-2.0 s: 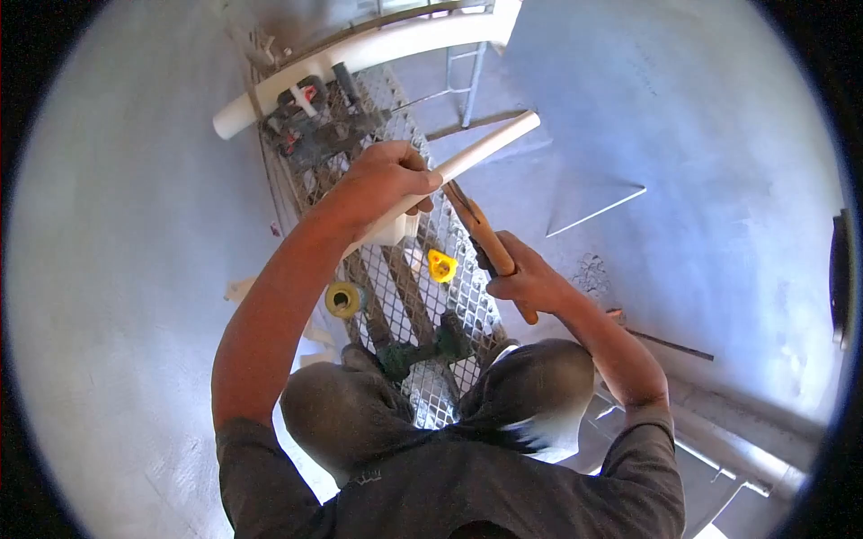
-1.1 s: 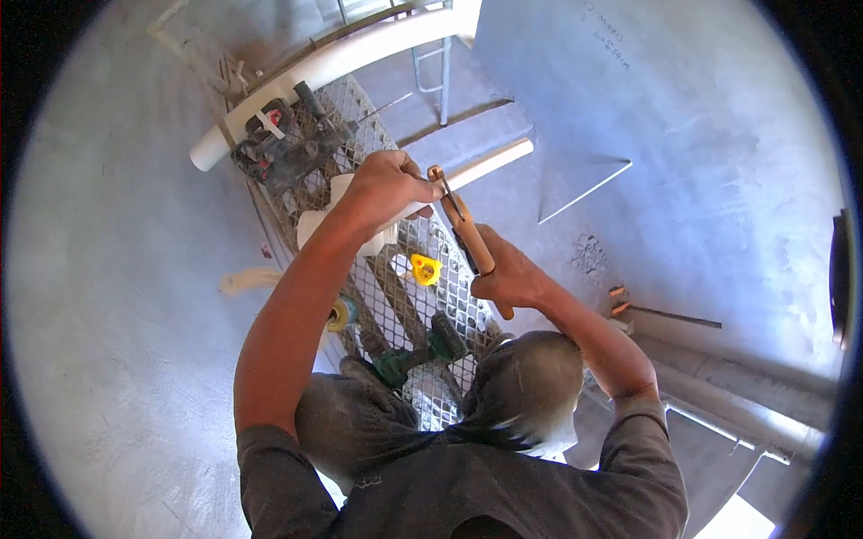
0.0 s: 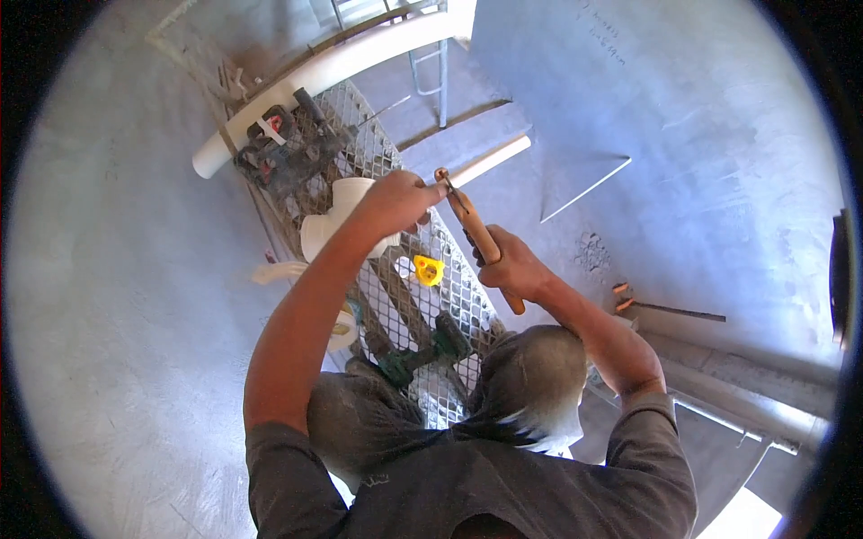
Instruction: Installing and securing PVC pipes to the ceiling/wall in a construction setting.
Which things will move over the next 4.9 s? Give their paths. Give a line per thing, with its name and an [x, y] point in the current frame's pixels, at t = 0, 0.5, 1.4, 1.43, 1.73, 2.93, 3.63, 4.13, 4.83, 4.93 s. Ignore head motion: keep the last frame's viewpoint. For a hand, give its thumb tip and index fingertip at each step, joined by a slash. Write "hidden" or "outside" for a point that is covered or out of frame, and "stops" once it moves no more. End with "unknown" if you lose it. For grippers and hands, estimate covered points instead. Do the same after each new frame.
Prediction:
thin white PVC pipe: [434, 191] [458, 183] [478, 186] [479, 187] [452, 155] [161, 301] [229, 334] [276, 338] [295, 353] [297, 356]
orange and black pipe cutter: [476, 232] [495, 230] [522, 208] [523, 208] [542, 202] [415, 164] [387, 173] [390, 183] stops
white plastic pipe clamp: [280, 272] [280, 272] [280, 272] [280, 272] [280, 272] [228, 343] [273, 388] [287, 416] [314, 408] [282, 440]
left hand: [445, 191]/[425, 208] [464, 187]/[437, 198] [477, 200]/[461, 196] [476, 199]/[460, 194] [460, 176]/[442, 173] [195, 282]/[184, 278] [246, 331]/[232, 322] [277, 356]/[261, 320] [297, 373]/[295, 366] [297, 373]/[295, 366]
right hand: [485, 273]/[476, 244] [497, 275]/[486, 245] [508, 237]/[517, 235] [510, 238]/[518, 237] [516, 237]/[519, 218] [432, 184]/[438, 169] [395, 186]/[391, 172] [287, 328]/[283, 313] [323, 325]/[313, 311] [343, 327]/[331, 313]

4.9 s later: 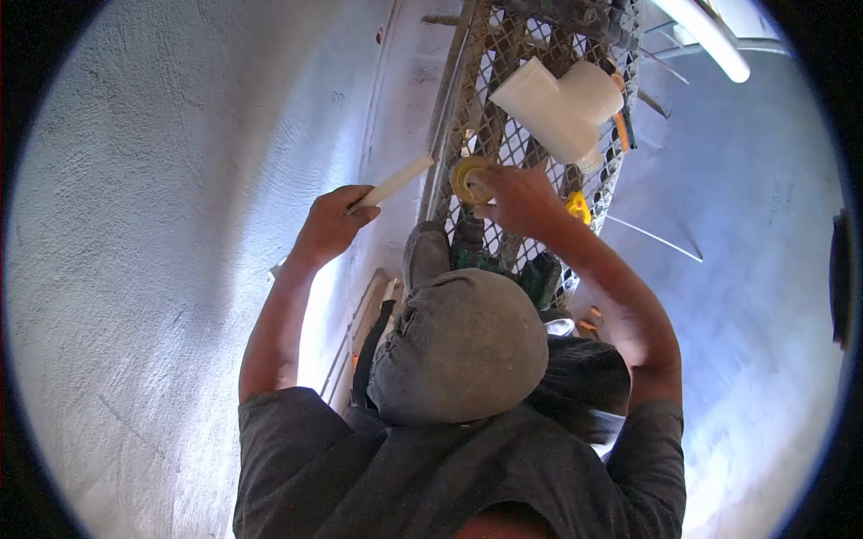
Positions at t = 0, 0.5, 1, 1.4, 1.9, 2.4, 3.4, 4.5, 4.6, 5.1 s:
thin white PVC pipe: [388, 187] [394, 192] [401, 185] [408, 186] [381, 181] [349, 178] [352, 185] [337, 161] [328, 153] [232, 76]
small glue brush: [477, 185] [484, 186] [497, 174] [504, 175] [474, 155] [394, 131] [402, 123] [496, 178] [494, 180] [489, 182]
white plastic pipe clamp: [276, 269] [285, 275] [294, 266] [298, 264] [343, 252] [333, 253] hidden [333, 231] [336, 220] [344, 183]
left hand: [376, 211]/[373, 195] [383, 214]/[379, 198] [389, 206]/[385, 192] [399, 206]/[393, 192] [374, 203]/[370, 196] [348, 202]/[347, 194] [352, 211]/[348, 194] [350, 189]/[342, 171] [344, 178]/[338, 161] [277, 89]/[264, 75]
right hand: [480, 203]/[477, 175] [483, 192]/[485, 185] [512, 166]/[521, 160] [534, 159]/[537, 156] [516, 138]/[518, 133] [440, 111]/[446, 103] [464, 90]/[462, 97] [518, 169]/[523, 164] [507, 179]/[513, 170] [501, 172]/[500, 143]

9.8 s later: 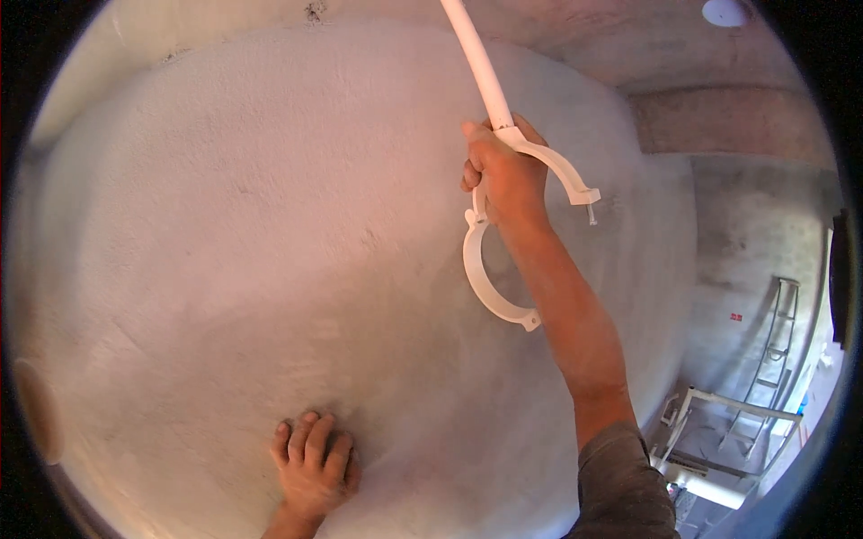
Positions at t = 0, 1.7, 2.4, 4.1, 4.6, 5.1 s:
thin white PVC pipe: [477, 58] hidden hidden hidden hidden [464, 106]
left hand: [346, 454]/[345, 442] [362, 436]/[346, 423] outside [430, 527]/[447, 525] outside outside
right hand: [469, 131]/[481, 138] [569, 395]/[561, 375] outside outside outside outside

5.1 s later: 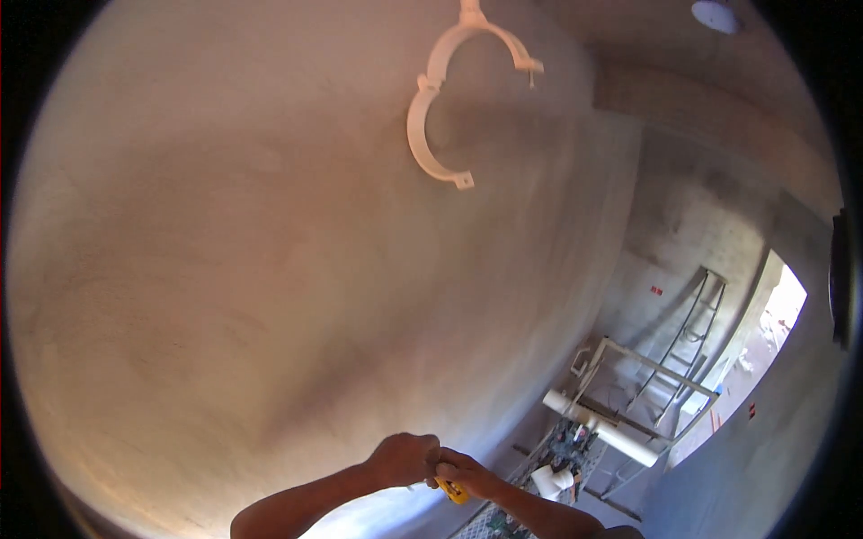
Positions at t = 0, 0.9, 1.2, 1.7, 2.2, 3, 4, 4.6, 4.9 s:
yellow tape measure: [453, 489] [454, 176] [448, 172] [462, 169] [461, 167] [466, 168] [442, 421] outside outside
left hand: [440, 469]/[428, 459] [295, 344]/[291, 331] [291, 353]/[292, 346] [293, 360]/[294, 351] [289, 359]/[291, 352] [288, 361]/[290, 354] [291, 355]/[291, 349] [290, 353]/[290, 344] [278, 349]/[276, 333]
right hand: [437, 470]/[423, 455] [457, 104]/[441, 131] [453, 104]/[438, 128] [467, 105]/[451, 127] [464, 104]/[449, 126] [469, 103]/[452, 125] [420, 371]/[421, 361] outside outside

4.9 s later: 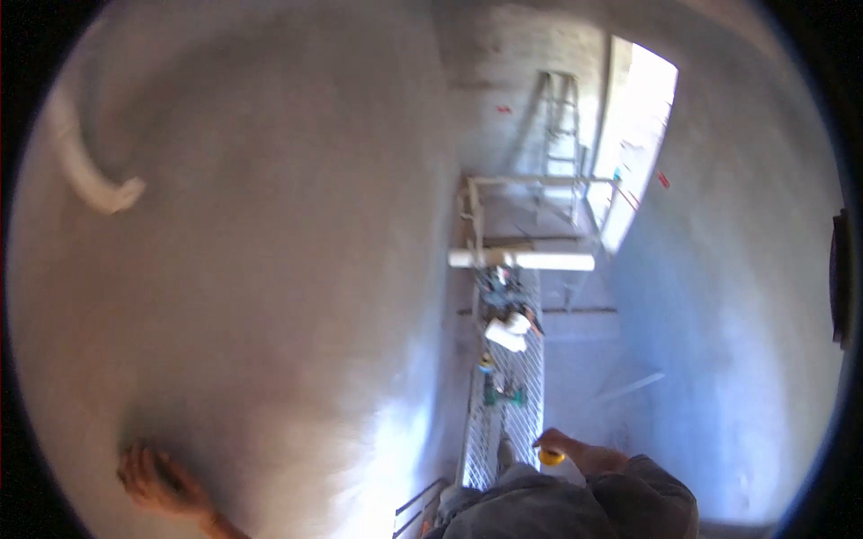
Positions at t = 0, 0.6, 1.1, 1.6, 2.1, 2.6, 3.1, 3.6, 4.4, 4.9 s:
yellow tape measure: [552, 455] [564, 494] [526, 535] outside outside outside outside outside [534, 482] [511, 426]
left hand: [158, 450]/[144, 442] [304, 368]/[297, 352] [358, 388]/[365, 374] [392, 379]/[391, 371] [440, 387]/[440, 381] [476, 388]/[474, 383] [497, 390]/[495, 388] [507, 419]/[505, 417] [531, 484]/[532, 477] [514, 426]/[507, 431]
right hand: [534, 450]/[535, 448] [562, 478]/[563, 476] [537, 517]/[539, 516] outside outside outside outside outside [556, 468]/[551, 472] [549, 510]/[546, 511]

